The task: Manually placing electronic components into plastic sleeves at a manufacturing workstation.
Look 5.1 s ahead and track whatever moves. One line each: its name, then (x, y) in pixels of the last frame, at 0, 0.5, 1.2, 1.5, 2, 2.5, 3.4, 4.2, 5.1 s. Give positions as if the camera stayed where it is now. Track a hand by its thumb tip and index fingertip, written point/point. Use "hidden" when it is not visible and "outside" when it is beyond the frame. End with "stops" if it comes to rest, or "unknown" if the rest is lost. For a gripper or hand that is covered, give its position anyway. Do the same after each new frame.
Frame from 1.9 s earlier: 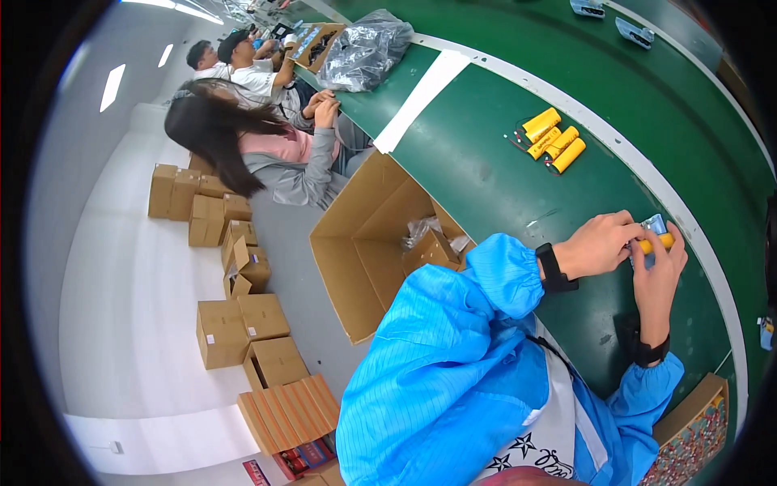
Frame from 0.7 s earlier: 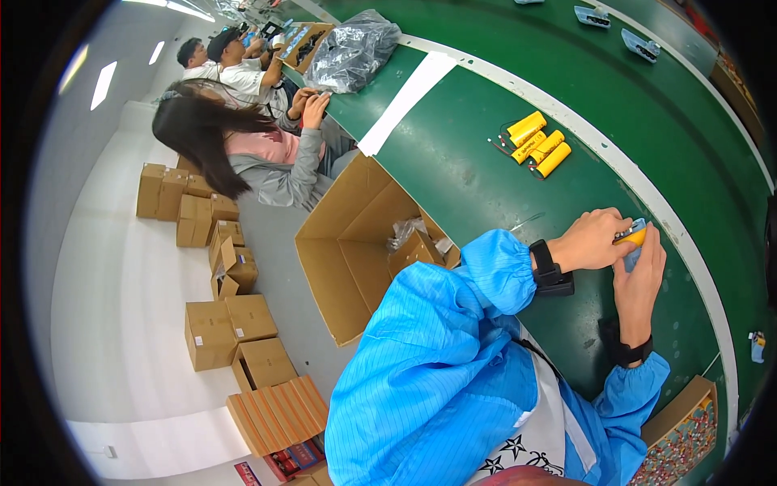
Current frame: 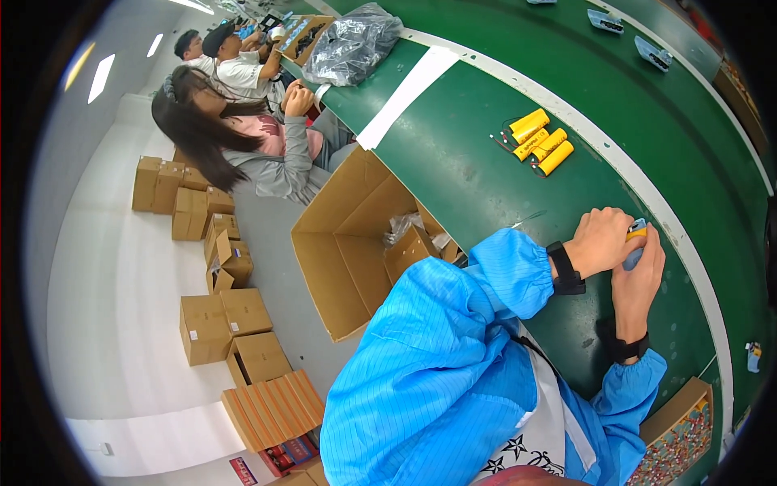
yellow battery with wires: (636, 234) (638, 236) (625, 241) (618, 246) (695, 234) (721, 233) (756, 304) stops
light blue plastic housing: (635, 243) (638, 231) (627, 250) (621, 252) (692, 231) (718, 235) (753, 312) stops
yellow battery with wires: (555, 157) (555, 157) (555, 157) (555, 157) (555, 157) (561, 159) (641, 197) (638, 230) (636, 237)
left hand: (637, 240)/(621, 234) (638, 237)/(623, 232) (632, 233)/(632, 220) (628, 239)/(627, 224) (556, 180)/(548, 160) (555, 171)/(543, 158) (633, 185)/(629, 176) (632, 200)/(629, 197) (632, 216)/(630, 211)
right hand: (625, 254)/(649, 225) (625, 250)/(647, 223) (617, 256)/(643, 223) (615, 255)/(641, 223) (682, 221)/(703, 217) (710, 215)/(731, 215) (643, 206)/(641, 200) (640, 209)/(638, 217) (646, 213)/(639, 205)

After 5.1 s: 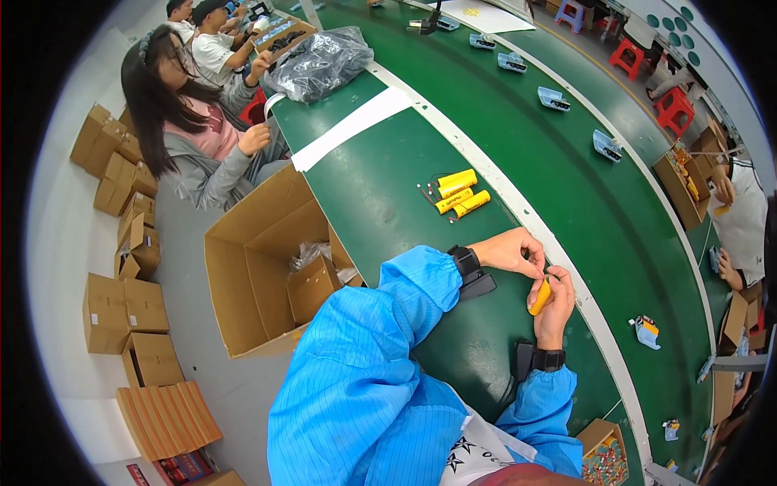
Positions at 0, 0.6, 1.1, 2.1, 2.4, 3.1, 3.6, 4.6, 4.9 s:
yellow battery with wires: (540, 296) (537, 299) (537, 302) (536, 301) (536, 301) (538, 301) (536, 306) (542, 312) (553, 307)
left hand: (538, 277)/(537, 273) (535, 281)/(530, 278) (544, 267)/(538, 266) (535, 266)/(525, 266) (538, 262)/(527, 265) (541, 262)/(538, 262) (547, 257)/(548, 260) (563, 240)/(564, 238) (621, 214)/(623, 188)

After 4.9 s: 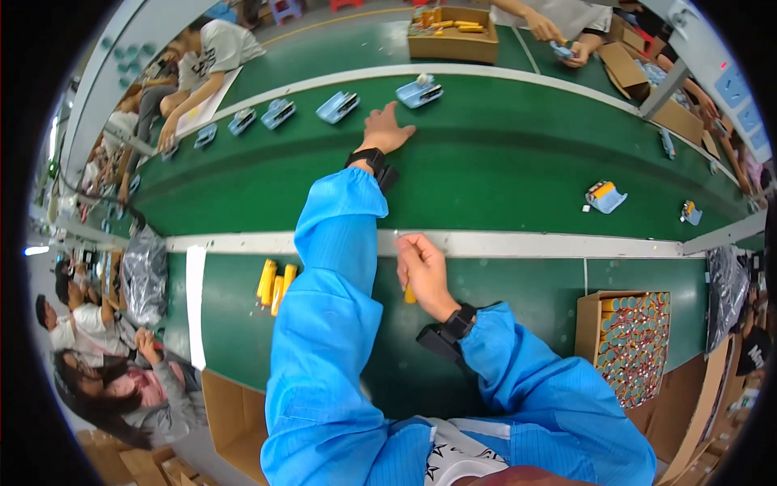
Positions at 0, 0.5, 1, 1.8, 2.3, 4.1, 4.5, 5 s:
yellow battery with wires: (410, 290) (418, 271) (436, 258) (429, 275) hidden (428, 279) (438, 277) (455, 264)
light blue plastic housing: (419, 92) (411, 118) (368, 268) (401, 254) (387, 252) (402, 242) (415, 246) (429, 253)
left hand: (415, 129)/(396, 108) (405, 132)/(394, 114) (349, 270)/(358, 250) (395, 275)/(373, 253) (381, 274)/(366, 246) (394, 272)/(380, 252) (402, 273)/(385, 261) (422, 284)/(398, 274)
right hand: (401, 241)/(394, 245) (420, 223)/(410, 223) (426, 208)/(421, 213) (401, 236)/(398, 238) (386, 263)/(386, 260) (394, 257)/(396, 246) (443, 287)/(437, 272) (464, 268)/(452, 256)

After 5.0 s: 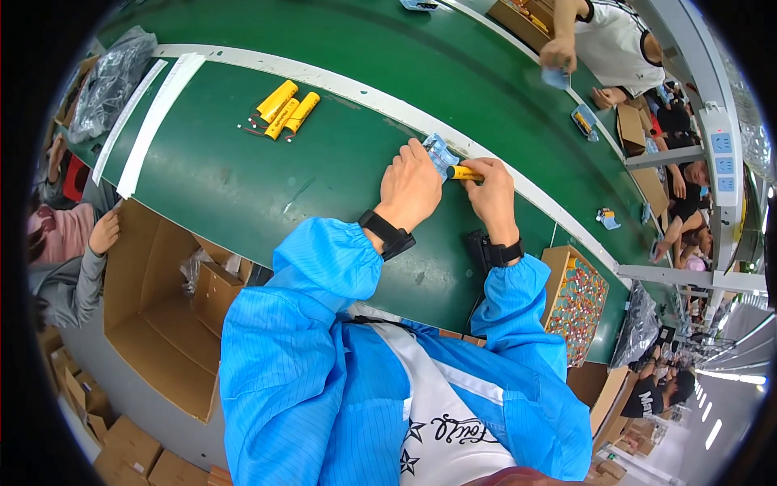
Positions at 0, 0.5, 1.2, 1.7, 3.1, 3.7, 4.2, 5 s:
yellow battery with wires: (465, 173) (462, 183) (449, 162) (440, 165) (439, 154) (430, 155) (419, 155) (419, 149)
light blue plastic housing: (439, 156) (446, 160) (438, 156) (433, 157) (433, 153) (427, 154) (423, 158) (416, 157)
left hand: (432, 175)/(417, 155) (439, 177)/(423, 156) (429, 179)/(417, 153) (410, 182)/(426, 163) (419, 181)/(420, 164) (410, 179)/(411, 160) (393, 166)/(410, 147) (417, 161)/(407, 143)
right hand: (471, 180)/(467, 165) (455, 194)/(465, 171) (436, 176)/(442, 159) (426, 179)/(433, 163) (430, 169)/(446, 145) (419, 169)/(439, 145) (408, 172)/(429, 143) (408, 174)/(426, 144)

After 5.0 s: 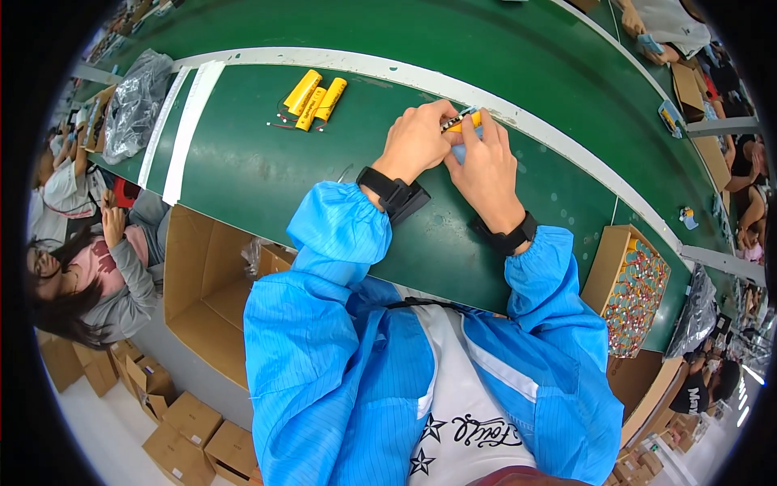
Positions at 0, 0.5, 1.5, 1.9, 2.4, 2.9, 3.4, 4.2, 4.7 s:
yellow battery with wires: (465, 122) (509, 98) (615, 125) (645, 137) stops
light blue plastic housing: (463, 131) (496, 102) (642, 143) stops
left hand: (461, 136)/(449, 118) (333, 371)/(348, 358) (367, 362)/(372, 338) (377, 310)/(365, 305) (352, 277)/(345, 281) (321, 320)/(317, 323) (308, 317)/(305, 317) (347, 418)/(346, 417) (398, 429)/(397, 428)
right hand: (454, 151)/(469, 119) (493, 108)/(523, 88) (580, 127)/(582, 122) (569, 131)/(569, 127) (556, 136)/(554, 131) (550, 135)/(550, 129) (549, 136)/(549, 130) (566, 130)/(564, 126) (579, 138)/(578, 131)

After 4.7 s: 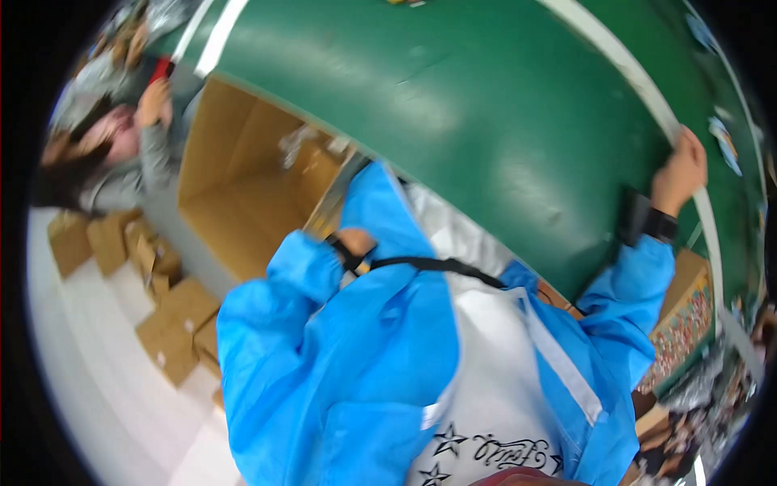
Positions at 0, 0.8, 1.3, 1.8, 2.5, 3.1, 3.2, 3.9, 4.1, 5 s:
left hand: (383, 370)/(383, 369) (418, 263)/(420, 262) (407, 252)/(411, 250) (392, 242)/(398, 240) (365, 231)/(376, 227) unknown
right hand: (678, 131)/(679, 124) (647, 104)/(648, 105) (648, 104)/(648, 104) (646, 104)/(646, 103) (644, 104)/(646, 104) (652, 112)/(652, 111) (651, 113)/(651, 111) (650, 119)/(651, 115) (660, 137)/(660, 133) (709, 77)/(726, 123)

